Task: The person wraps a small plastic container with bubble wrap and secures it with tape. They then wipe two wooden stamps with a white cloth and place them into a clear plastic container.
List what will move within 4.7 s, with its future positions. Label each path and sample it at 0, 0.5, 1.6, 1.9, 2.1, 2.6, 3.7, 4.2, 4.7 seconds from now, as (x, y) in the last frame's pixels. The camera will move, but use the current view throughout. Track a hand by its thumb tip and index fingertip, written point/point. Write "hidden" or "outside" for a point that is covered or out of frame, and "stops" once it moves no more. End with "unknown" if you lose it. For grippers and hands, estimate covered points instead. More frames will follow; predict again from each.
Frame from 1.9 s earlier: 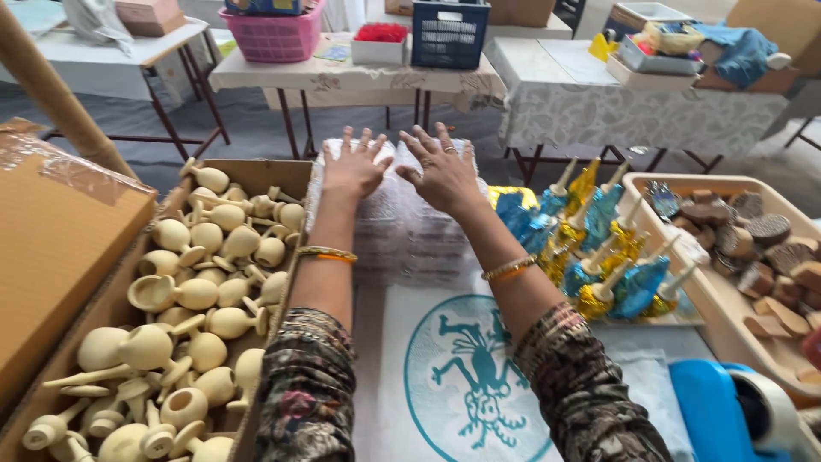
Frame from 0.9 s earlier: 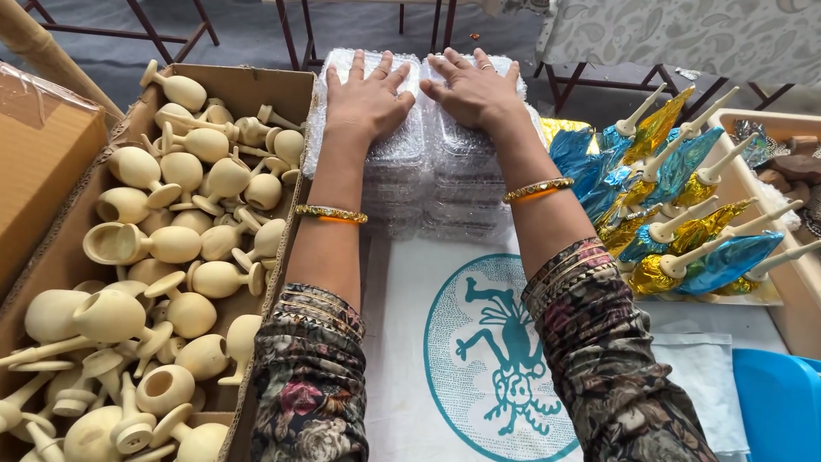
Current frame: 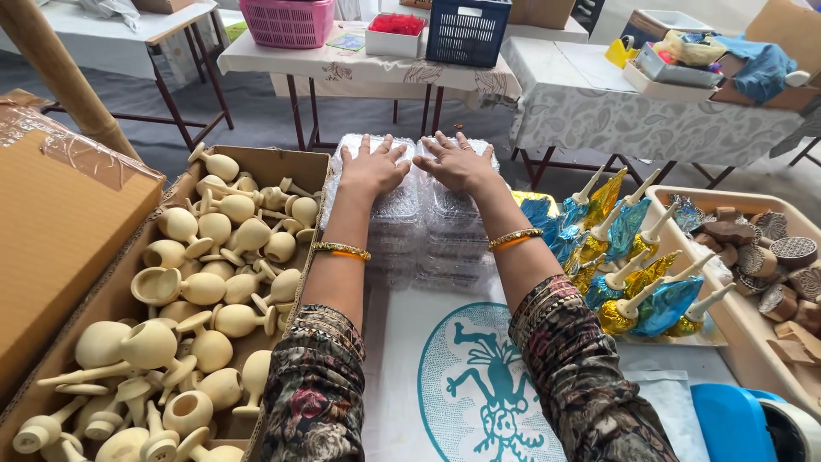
left hand: (407, 162)/(404, 143) (401, 133)/(394, 100) (530, 419)/(521, 384) (530, 415)/(525, 386) (536, 419)/(527, 391) (538, 397)/(528, 389) (543, 403)/(535, 394) (541, 399)/(531, 390) (541, 387)/(534, 384)
right hand: (411, 162)/(424, 137) (452, 161)/(457, 95) (532, 429)/(524, 414) (535, 438)/(525, 414) (535, 434)/(527, 413) (597, 387)/(597, 383) outside (795, 335)/(776, 325) (761, 323)/(751, 318)

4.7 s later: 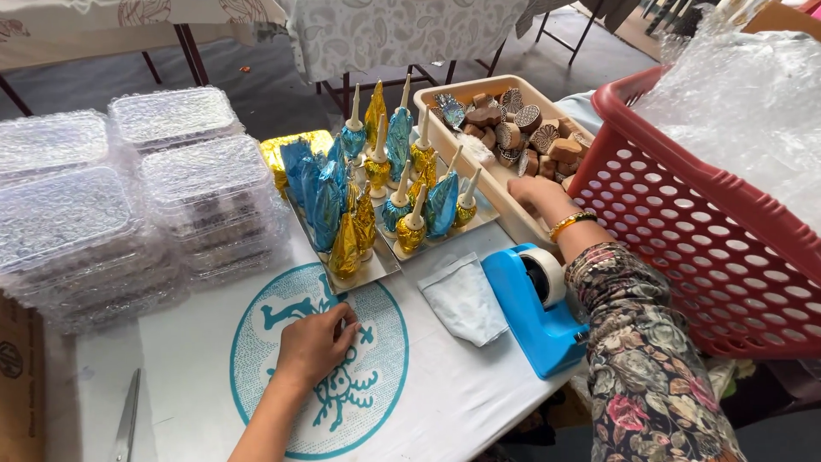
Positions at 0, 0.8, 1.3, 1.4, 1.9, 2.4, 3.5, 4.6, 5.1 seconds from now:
dark-patterned teardrop wooden stamp: hidden hidden hidden hidden hidden hidden hidden (390, 309) (347, 368)
round light wooden stamp: hidden hidden hidden hidden hidden hidden hidden (377, 267) (369, 322)
left hand: (356, 327)/(352, 325) (355, 323)/(353, 323) (355, 323)/(352, 323) (356, 324)/(354, 325) (356, 322)/(355, 325) (355, 324)/(353, 326) (350, 321)/(348, 321) (314, 289)/(319, 287) (310, 296)/(310, 296)
right hand: (518, 194)/(514, 192) (505, 199)/(502, 187) (528, 160)/(538, 131) (544, 154)/(549, 125) (560, 166)/(566, 144) (537, 190)/(551, 174) (520, 211)/(509, 179) (401, 331)/(373, 292) (372, 364)/(351, 325)

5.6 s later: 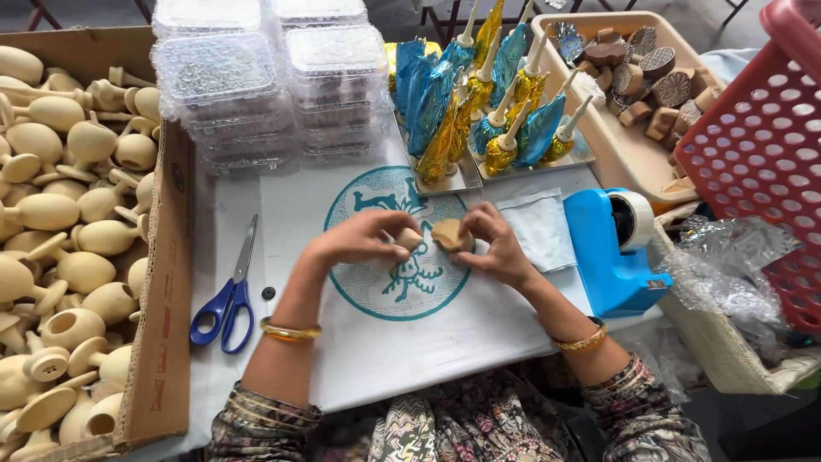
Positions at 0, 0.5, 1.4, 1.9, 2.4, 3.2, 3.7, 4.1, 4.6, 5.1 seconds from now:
white cloth: (539, 230) (539, 230) (494, 206) (339, 231) (371, 188) (336, 195) (395, 173) (361, 193) (393, 174) (393, 199)
dark-patterned teardrop wooden stamp: (408, 240) (372, 238) (372, 240) (364, 251) (369, 215) (378, 204) (384, 196) (381, 200) (377, 204) (368, 196)
round light wooden stamp: (449, 235) (442, 250) stops
left hand: (403, 266)/(416, 238) (353, 234)/(379, 210) (349, 245)/(373, 195) (338, 220)/(340, 167) (354, 176)/(385, 177) (297, 192)/(326, 174) (386, 196)/(374, 172) (350, 189)/(351, 182) (389, 204)/(380, 193) (361, 193)/(366, 181)
right hand: (452, 259)/(460, 235) (469, 243)/(480, 237) (514, 216)/(495, 202) (353, 275)/(341, 228) (357, 223)/(370, 185) (354, 234)/(340, 207) (407, 191)/(392, 167) (366, 229)/(358, 193) (402, 194)/(383, 188) (385, 214)/(367, 211)

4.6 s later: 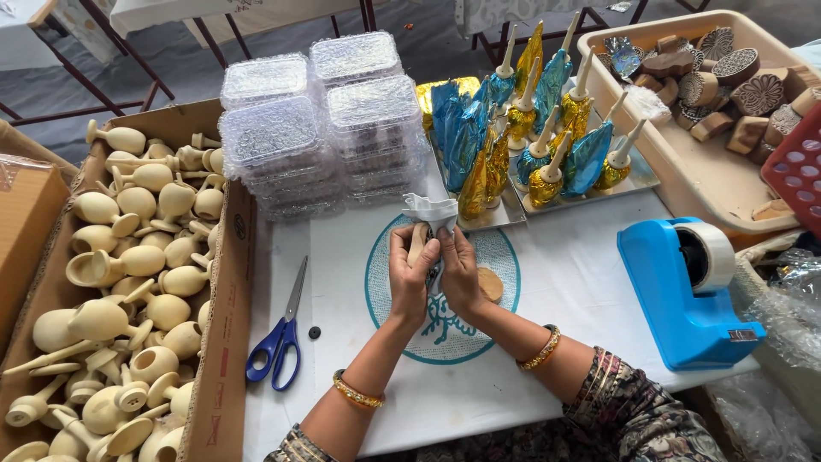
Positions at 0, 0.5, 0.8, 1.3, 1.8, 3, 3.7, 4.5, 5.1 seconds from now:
white cloth: (432, 213) (433, 237) (444, 222) (433, 225) (430, 223) (425, 229) (432, 224) (440, 225) (471, 201)
dark-patterned teardrop wooden stamp: (419, 241) (410, 235) (429, 241) (410, 244) (404, 249) (391, 246) (398, 245) (374, 241) (366, 267)
round light wooden stamp: (489, 285) (489, 285) (489, 285) (489, 285) (489, 285) (489, 285) (489, 285) (465, 268) (446, 256)
left hand: (430, 242)/(422, 230) (401, 233)/(407, 220) (423, 235)/(436, 231) (409, 229)/(396, 218) (422, 238)/(419, 223) (421, 246)/(406, 219) (416, 242)/(411, 217) (392, 247)/(384, 229) (454, 274)/(458, 246)
right hand: (443, 231)/(425, 225) (428, 251)/(412, 247) (452, 227)/(434, 217) (441, 231)/(427, 221) (434, 232)/(424, 203) (436, 229)/(419, 221) (437, 230)/(420, 224) (447, 226)/(436, 214) (476, 207)/(475, 180)

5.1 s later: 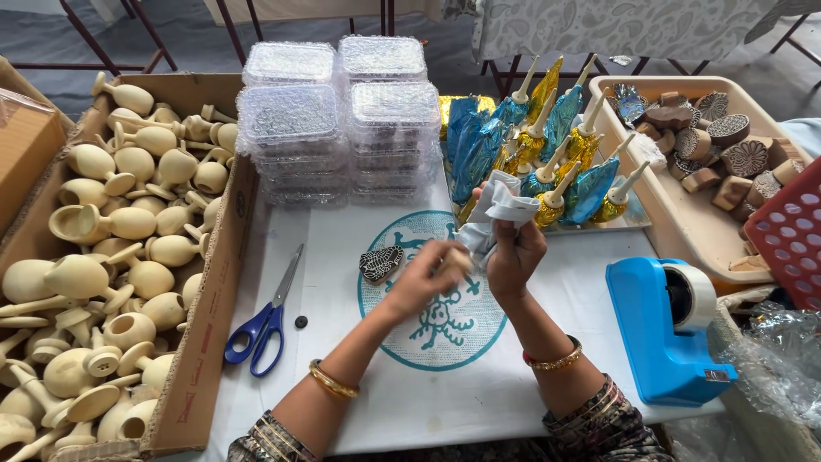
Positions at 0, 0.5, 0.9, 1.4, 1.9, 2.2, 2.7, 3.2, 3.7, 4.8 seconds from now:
white cloth: (495, 212) (386, 266) (431, 221) (448, 232) (418, 236) (465, 205) (428, 241) (457, 216) (436, 241) (438, 228)
round light wooden stamp: (455, 262) (391, 224) (415, 249) (426, 219) (403, 219) (440, 246) (402, 224) (446, 245) (411, 233) (410, 243)
left hand: (463, 281)/(469, 254) (367, 218)/(395, 214) (397, 238)/(415, 228) (416, 235)/(405, 203) (419, 234)/(404, 197) (448, 257)/(436, 212) (413, 231)/(400, 190) (458, 258)/(445, 221) (427, 239)/(416, 210) (426, 240)/(408, 222)
right hand: (499, 218)/(501, 191) (397, 276)/(380, 251) (428, 240)/(414, 232) (447, 241)/(433, 235) (426, 257)/(428, 223) (463, 226)/(459, 200) (421, 251)/(413, 243) (454, 240)/(452, 225) (438, 243)/(432, 231) (440, 241)/(426, 233)

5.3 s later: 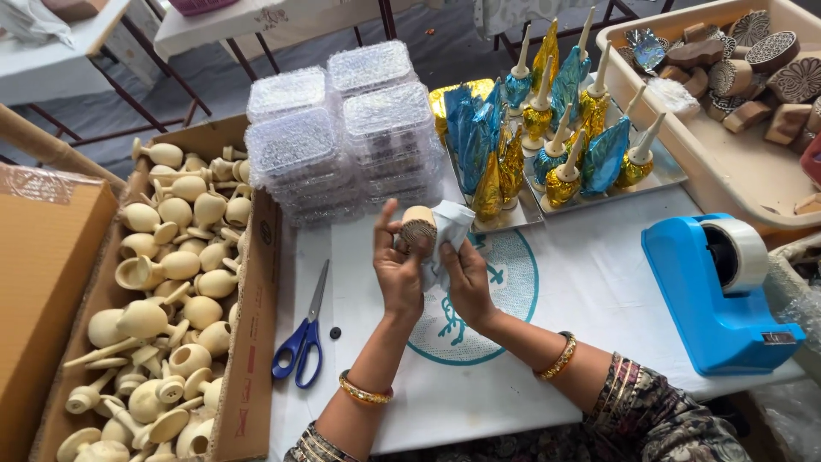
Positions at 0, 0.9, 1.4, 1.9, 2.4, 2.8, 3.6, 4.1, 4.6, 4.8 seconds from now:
white cloth: (450, 228) (440, 231) (451, 221) (444, 232) (430, 252) (455, 225) (451, 235) (437, 243) (459, 217) (444, 239)
round light wooden stamp: (418, 228) (409, 240) (432, 244) (422, 242) (399, 232) (442, 252) (421, 235) (432, 240) (444, 246) (413, 235)
left hand: (428, 237)/(401, 204) (413, 236)/(413, 213) (442, 241)/(434, 222) (431, 244)/(426, 229) (412, 239)/(400, 222) (448, 256)/(439, 238) (420, 241)/(415, 212) (416, 239)/(427, 226) (439, 253)/(441, 220) (402, 240)/(408, 212)
right hand: (447, 245)/(434, 232) (443, 249)/(429, 244) (459, 231)/(441, 234) (447, 239)/(427, 228) (432, 256)/(418, 260) (461, 235)/(434, 205) (451, 237)/(437, 204) (427, 250)/(422, 218) (463, 218)/(436, 200) (443, 236)/(423, 234)

